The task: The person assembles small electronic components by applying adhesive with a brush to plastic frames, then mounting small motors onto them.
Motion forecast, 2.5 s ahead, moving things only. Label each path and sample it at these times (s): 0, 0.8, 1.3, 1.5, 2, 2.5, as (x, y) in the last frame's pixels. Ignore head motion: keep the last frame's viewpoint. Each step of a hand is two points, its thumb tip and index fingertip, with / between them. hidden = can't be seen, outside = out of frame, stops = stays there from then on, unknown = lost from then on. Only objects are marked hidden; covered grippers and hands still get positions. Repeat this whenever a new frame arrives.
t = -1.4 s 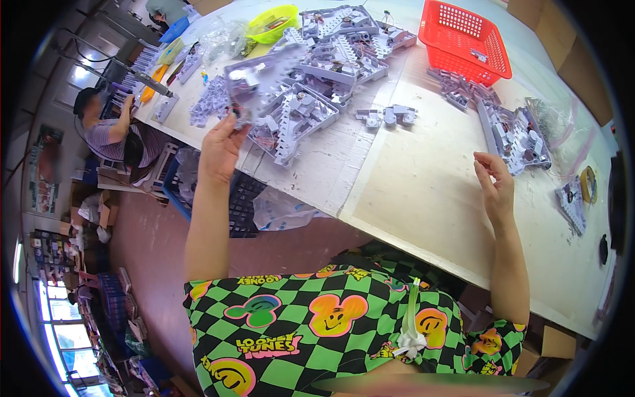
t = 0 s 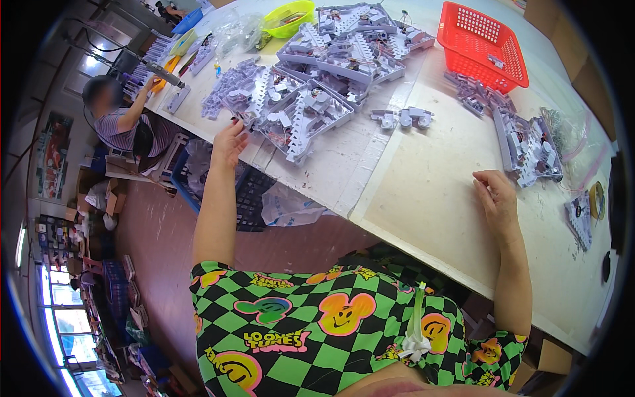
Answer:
gray triangular toothed plastic frame: (580, 217) (580, 217) (568, 204) (565, 204) (562, 208) (560, 230)
left hand: (240, 121)/(241, 121) (276, 106)/(269, 82) (496, 159)/(514, 154) (522, 154)/(535, 147) (537, 163)/(555, 154) (543, 161)/(554, 166)
right hand: (480, 184)/(478, 176) (588, 219)/(590, 214) (577, 223)/(580, 221) (571, 222)/(571, 223) (565, 230)/(566, 227) (565, 252)/(565, 248)

